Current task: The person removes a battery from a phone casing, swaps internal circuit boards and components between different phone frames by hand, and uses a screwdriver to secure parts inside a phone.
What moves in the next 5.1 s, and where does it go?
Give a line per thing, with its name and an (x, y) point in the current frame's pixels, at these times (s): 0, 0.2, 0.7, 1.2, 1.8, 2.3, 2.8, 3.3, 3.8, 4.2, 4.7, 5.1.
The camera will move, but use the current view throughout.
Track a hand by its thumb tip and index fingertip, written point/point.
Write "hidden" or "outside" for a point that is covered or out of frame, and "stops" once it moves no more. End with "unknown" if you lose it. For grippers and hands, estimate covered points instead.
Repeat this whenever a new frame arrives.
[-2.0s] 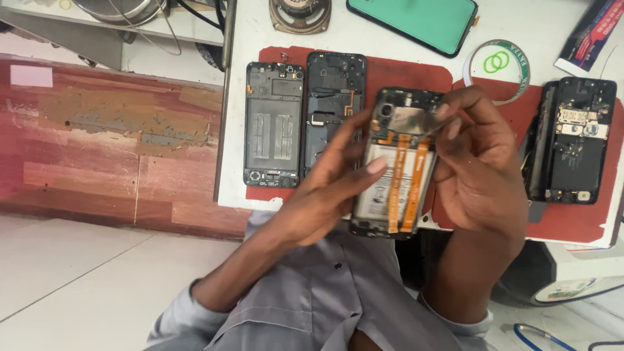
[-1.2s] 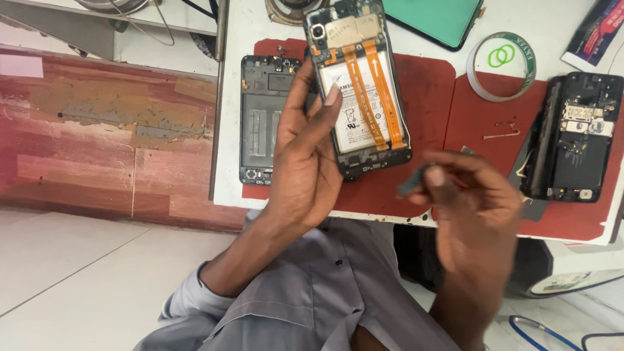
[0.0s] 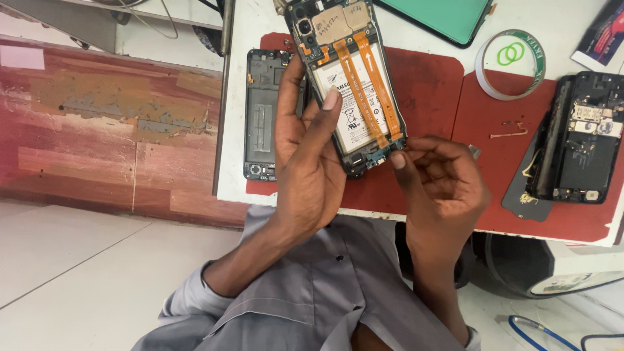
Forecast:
opened Samsung phone with white battery and orange flex cables: (346, 86) (343, 85) (344, 86) (342, 88) (342, 90) (334, 88) (338, 90) (329, 91) (325, 91) (329, 93) (326, 92) (325, 89)
small blue charging circuit board: (384, 153) (382, 151) (381, 152) (382, 154) (377, 159) (373, 153) (379, 154) (373, 158) (373, 161) (373, 163) stops
left hand: (328, 105)/(306, 51) (324, 104)/(301, 51) (327, 104)/(307, 59) (320, 105)/(303, 57) (325, 110)/(304, 64) (334, 113)/(291, 58) (339, 116)/(297, 56) (371, 134)/(292, 53) (375, 135)/(289, 67) (374, 135)/(293, 71) (372, 135)/(287, 66) (369, 133)/(286, 64)
right hand: (396, 155)/(414, 141) (395, 155)/(413, 146) (382, 162)/(396, 146) (409, 156)/(425, 124) (391, 153)/(384, 138) (378, 159)/(376, 132) (373, 160)/(379, 133) (389, 153)/(378, 135) (389, 148)/(376, 138) (388, 143)/(379, 146) (398, 150)/(382, 138) (390, 152)/(375, 142)

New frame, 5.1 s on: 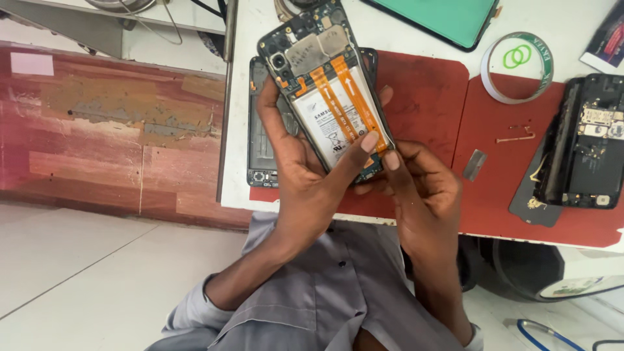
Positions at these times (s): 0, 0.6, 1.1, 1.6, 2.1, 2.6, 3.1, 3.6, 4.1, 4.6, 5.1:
opened Samsung phone with white battery and orange flex cables: (327, 94) (326, 96) (353, 122) (365, 133) (364, 133) (357, 132) (345, 130) (344, 130) (350, 132) (364, 138) (364, 139)
small blue charging circuit board: (371, 169) (370, 167) (370, 184) (370, 204) (371, 204) (368, 199) (364, 196) (363, 198) (367, 202) stops
left hand: (371, 138)/(288, 69) (365, 124)/(291, 61) (388, 162)/(327, 90) (376, 161)/(334, 97) (375, 164)/(334, 94) (369, 159)/(327, 102) (362, 152)/(317, 95) (364, 153)/(318, 94) (368, 156)/(326, 99) (374, 165)/(336, 103) (373, 163)/(336, 106)
right hand: (393, 156)/(378, 146) (396, 168)/(380, 148) (423, 115)/(421, 90) (407, 112)/(409, 84) (410, 122)/(420, 87) (393, 152)/(404, 109) (388, 162)/(393, 120) (398, 165)/(402, 126) (397, 167)/(402, 130) (395, 125)/(410, 82) (401, 119)/(411, 79)

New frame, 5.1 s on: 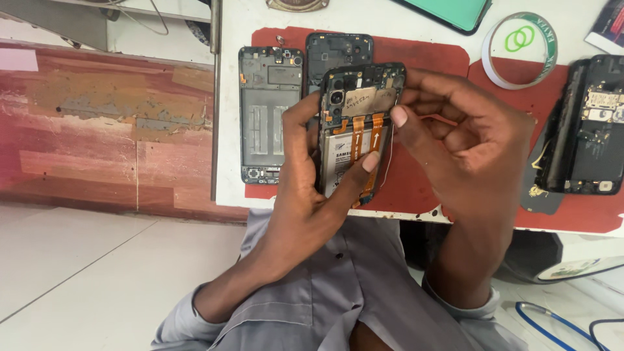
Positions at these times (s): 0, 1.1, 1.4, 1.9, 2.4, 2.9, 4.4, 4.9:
opened Samsung phone with white battery and orange flex cables: (359, 133) (356, 130) (365, 133) (365, 132) (365, 133) (367, 133) (372, 135) (370, 138)
left hand: (369, 157)/(329, 99) (364, 156)/(326, 93) (375, 160)/(336, 102) (373, 161)/(334, 103) (374, 160)/(333, 101) (376, 161)/(333, 102) (378, 165)/(346, 114) (378, 163)/(339, 104)
right hand: (397, 111)/(406, 67) (403, 125)/(406, 106) (401, 118)/(414, 82) (401, 111)/(405, 90) (416, 112)/(412, 89) (413, 114)/(417, 87) (410, 118)/(416, 103) (419, 123)/(419, 96)

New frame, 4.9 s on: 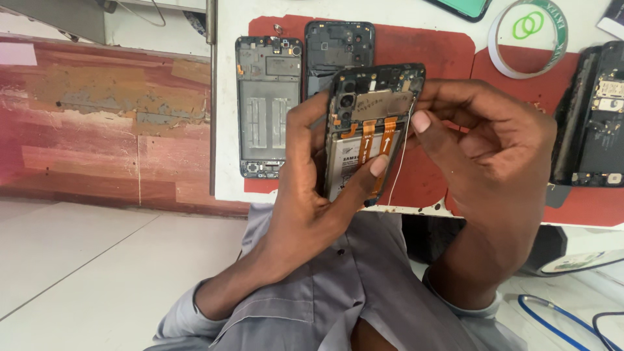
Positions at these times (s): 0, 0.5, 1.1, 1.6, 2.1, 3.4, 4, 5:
opened Samsung phone with white battery and orange flex cables: (371, 134) (366, 136) (360, 140) (353, 138) (346, 144) (348, 142) (379, 124) (378, 124)
small blue charging circuit board: (371, 202) (369, 212) (364, 219) (369, 215) (360, 221) (363, 213) (383, 210) (384, 209)
left hand: (378, 161)/(337, 99) (377, 162)/(335, 91) (373, 160)/(326, 87) (365, 146)/(328, 96) (372, 132)/(346, 96) (374, 174)/(339, 67) (399, 186)/(364, 73) (392, 181)/(355, 70)
right hand: (421, 118)/(422, 89) (414, 117)/(417, 87) (398, 137)/(405, 94) (374, 177)/(395, 82) (356, 181)/(385, 86) (354, 220)/(390, 81) (482, 131)/(429, 80) (448, 130)/(425, 66)

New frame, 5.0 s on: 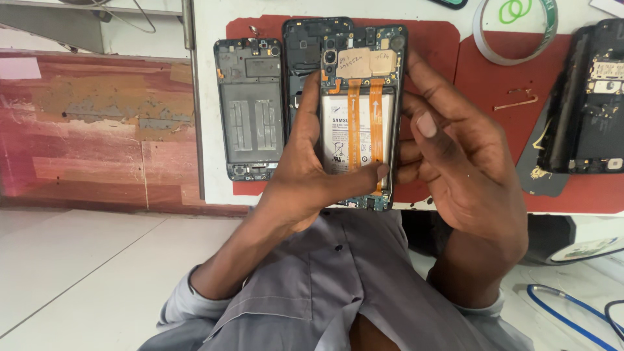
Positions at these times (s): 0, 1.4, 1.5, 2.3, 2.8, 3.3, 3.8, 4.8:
opened Samsung phone with white battery and orange flex cables: (361, 117) (317, 92) (317, 92) (311, 93) (306, 92) (307, 90) (307, 77) (396, 190)
small blue charging circuit board: (371, 202) (367, 169) (367, 169) (359, 171) (370, 157) (380, 141) (391, 125) (428, 136)
left hand: (378, 173)/(337, 64) (367, 136)/(302, 63) (368, 135)/(300, 61) (357, 139)/(285, 51) (357, 144)/(282, 54) (361, 149)/(273, 55) (347, 139)/(248, 69) (374, 149)/(375, 130)
right hand: (427, 119)/(406, 56) (385, 156)/(394, 97) (384, 156)/(392, 100) (383, 161)/(384, 109) (376, 166)/(380, 107) (378, 166)/(385, 101) (372, 148)/(393, 87) (432, 155)/(425, 131)

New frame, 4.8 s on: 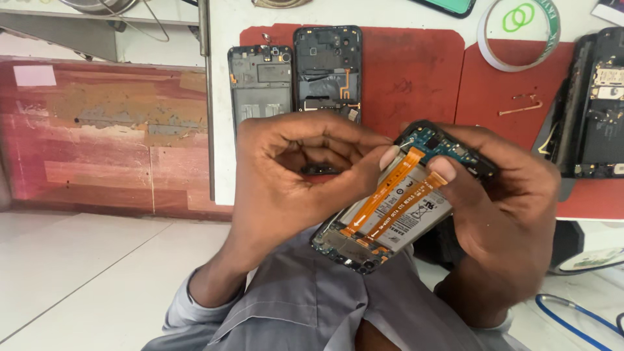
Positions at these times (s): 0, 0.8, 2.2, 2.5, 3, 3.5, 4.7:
opened Samsung phone with white battery and orange flex cables: (402, 198) (414, 191) (411, 203) (409, 203) (432, 208) (435, 209) (430, 203)
small blue charging circuit board: (433, 145) (437, 171) hidden hidden hidden hidden hidden
left hand: (380, 157)/(381, 139) (396, 190)/(381, 175) (404, 212)/(383, 199) (407, 208)/(385, 188) (410, 223)/(394, 195) (412, 225)/(400, 197) (417, 215)/(395, 193)
right hand: (437, 164)/(430, 140) (417, 177)/(412, 163) (417, 184)/(423, 176) (417, 186)/(422, 174) (432, 201)/(442, 183) (432, 201)/(439, 186) (432, 201)/(440, 179)

